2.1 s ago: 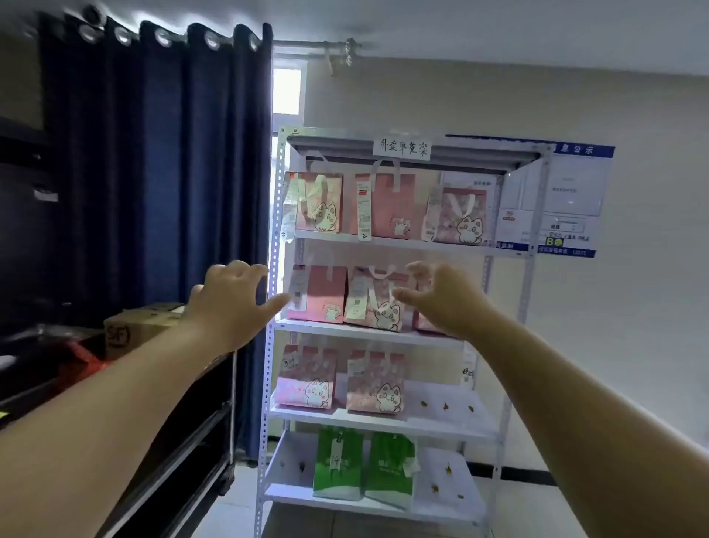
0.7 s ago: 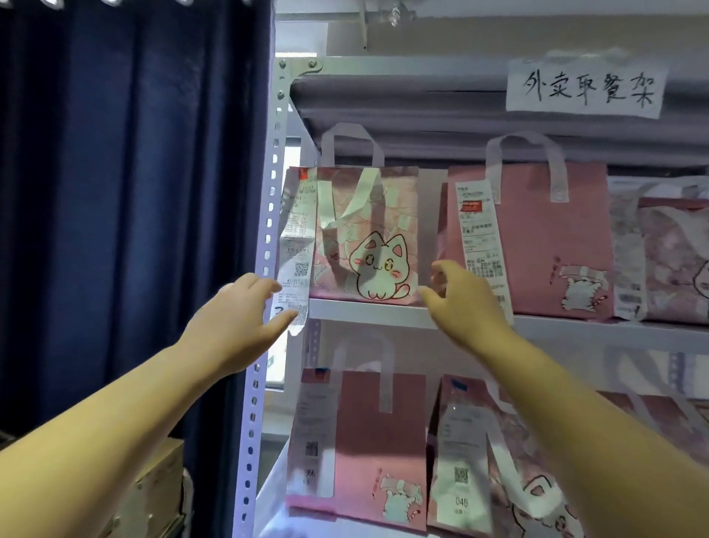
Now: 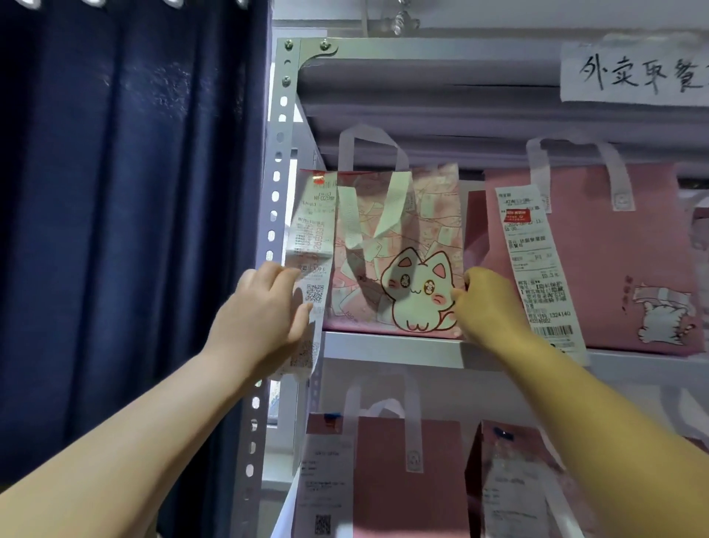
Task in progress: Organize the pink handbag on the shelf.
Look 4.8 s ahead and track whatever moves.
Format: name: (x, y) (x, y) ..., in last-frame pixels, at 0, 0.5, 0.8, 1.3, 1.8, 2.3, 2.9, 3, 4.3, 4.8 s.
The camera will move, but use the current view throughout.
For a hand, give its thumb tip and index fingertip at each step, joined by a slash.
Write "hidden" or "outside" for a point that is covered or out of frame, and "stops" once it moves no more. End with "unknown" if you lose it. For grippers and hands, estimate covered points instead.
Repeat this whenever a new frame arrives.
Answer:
pink patterned cat bag with receipt marked 3: (385, 252) (391, 248) (385, 251) (367, 239) stops
left hand: (307, 303)/(295, 272) (289, 275)/(295, 257) (290, 275)/(291, 256) (388, 264)/(376, 250) (525, 282)/(505, 256) (506, 285)/(502, 273) (527, 283)/(505, 259) (556, 275)/(539, 260) (698, 308)/(694, 296) (685, 311)/outside
right hand: (462, 291)/(462, 295) (463, 285)/(466, 291) (454, 286)/(457, 291) (508, 265)/(516, 276) (666, 278)/(689, 256) (671, 305)/(671, 294) (681, 296)/(692, 275) (703, 288)/(708, 271) outside outside

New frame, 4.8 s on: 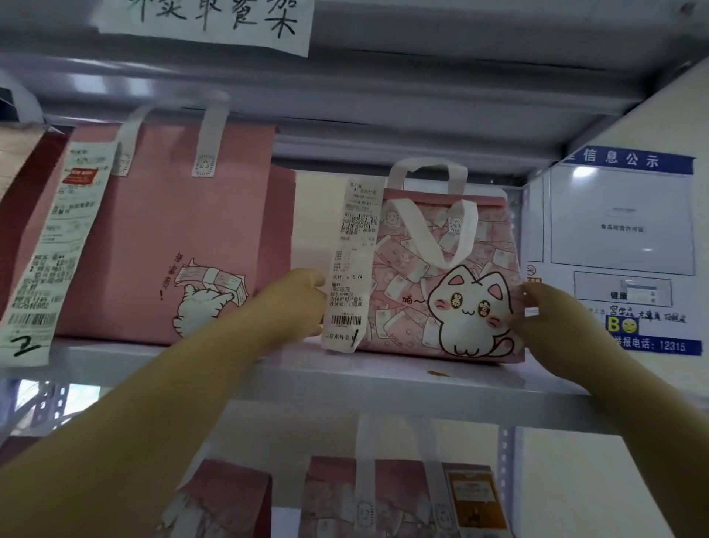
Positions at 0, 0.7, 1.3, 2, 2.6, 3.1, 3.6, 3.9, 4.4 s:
small pink patterned cat bag with white receipt: (438, 274) (438, 274) (450, 293) stops
pink patterned cat bag with receipt 046: (216, 505) (216, 505) (216, 505) (216, 505) (216, 505) (216, 505) (216, 505) (216, 505) outside
left hand: (321, 303)/(342, 296) (333, 281)/(346, 248) (187, 400)/(182, 391) outside outside outside outside outside outside
right hand: (502, 316)/(500, 299) (500, 282)/(517, 259) (280, 359)/(287, 365) outside outside outside/(15, 534) outside outside outside

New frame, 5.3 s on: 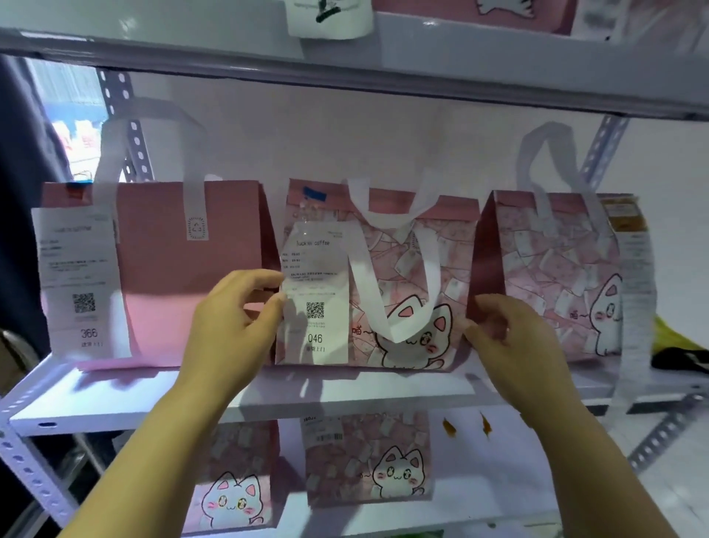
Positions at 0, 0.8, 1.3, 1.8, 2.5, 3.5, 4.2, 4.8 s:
pink patterned cat bag with long receipt and orange sticker: (563, 275) (563, 275) (558, 278) (565, 275) outside hidden outside outside
left hand: (281, 292)/(287, 276) (497, 313)/(496, 302) (509, 312)/(494, 292) (507, 308)/(494, 290) (636, 412)/(634, 389) outside outside outside
right hand: (464, 323)/(473, 297) (639, 333)/(652, 313) (650, 319)/(641, 304) (655, 314)/(643, 296) outside unknown

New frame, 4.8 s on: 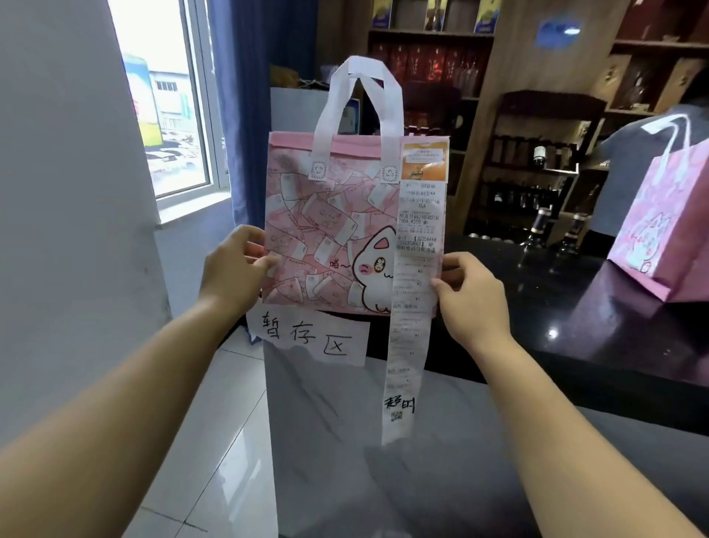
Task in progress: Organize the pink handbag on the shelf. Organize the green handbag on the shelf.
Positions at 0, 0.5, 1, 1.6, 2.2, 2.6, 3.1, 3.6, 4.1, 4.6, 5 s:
pink patterned cat bag with long receipt and orange sticker: (354, 224) (344, 210) (337, 235) (337, 235) (337, 235) hidden hidden hidden hidden hidden hidden
left hand: (279, 253)/(271, 240) (279, 242)/(267, 231) (262, 281)/(252, 273) outside unknown
right hand: (432, 276)/(432, 264) (410, 263)/(415, 256) (421, 283)/(424, 282) outside unknown

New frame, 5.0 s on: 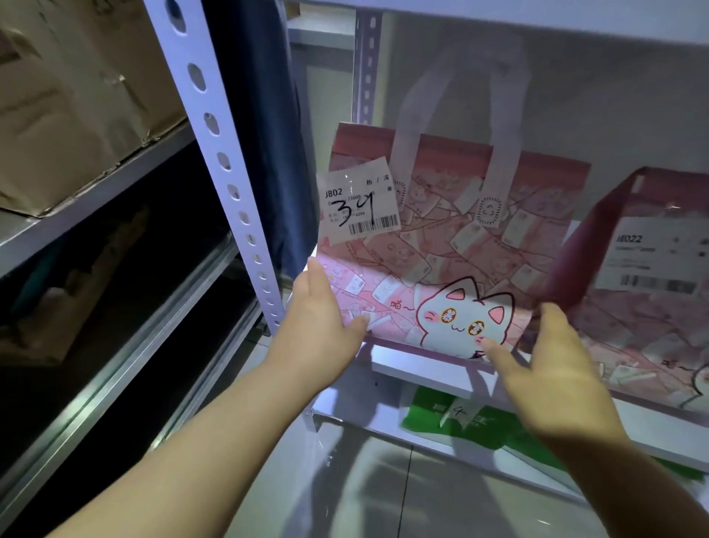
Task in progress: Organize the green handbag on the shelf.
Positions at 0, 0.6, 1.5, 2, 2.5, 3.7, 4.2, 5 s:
pink patterned cat bag with label marked 39: (443, 246) (413, 247) stops
pink patterned cat bag with label J8022: (648, 294) (648, 294) outside outside outside stops
green pizza bag with receipt marked 14: (456, 419) (456, 419) (456, 419) (456, 419) (456, 419) (467, 403) (450, 395) (450, 395)
green pizza bag with barcode label: (594, 459) (594, 459) (594, 459) (594, 459) (594, 459) (594, 459) (594, 459) (595, 444)
left hand: (365, 312)/(326, 267) (458, 354)/(434, 298) (635, 373)/(588, 315) (647, 401)/(603, 333) (528, 501)/(508, 472) (428, 443)/(412, 402) (486, 472)/(478, 444) (552, 474)/(530, 425)
right hand: (484, 341)/(520, 310) (616, 359)/(623, 322) outside outside (648, 535)/(656, 505) (482, 460)/(506, 429) (550, 491)/(565, 474) (602, 505)/(623, 482)

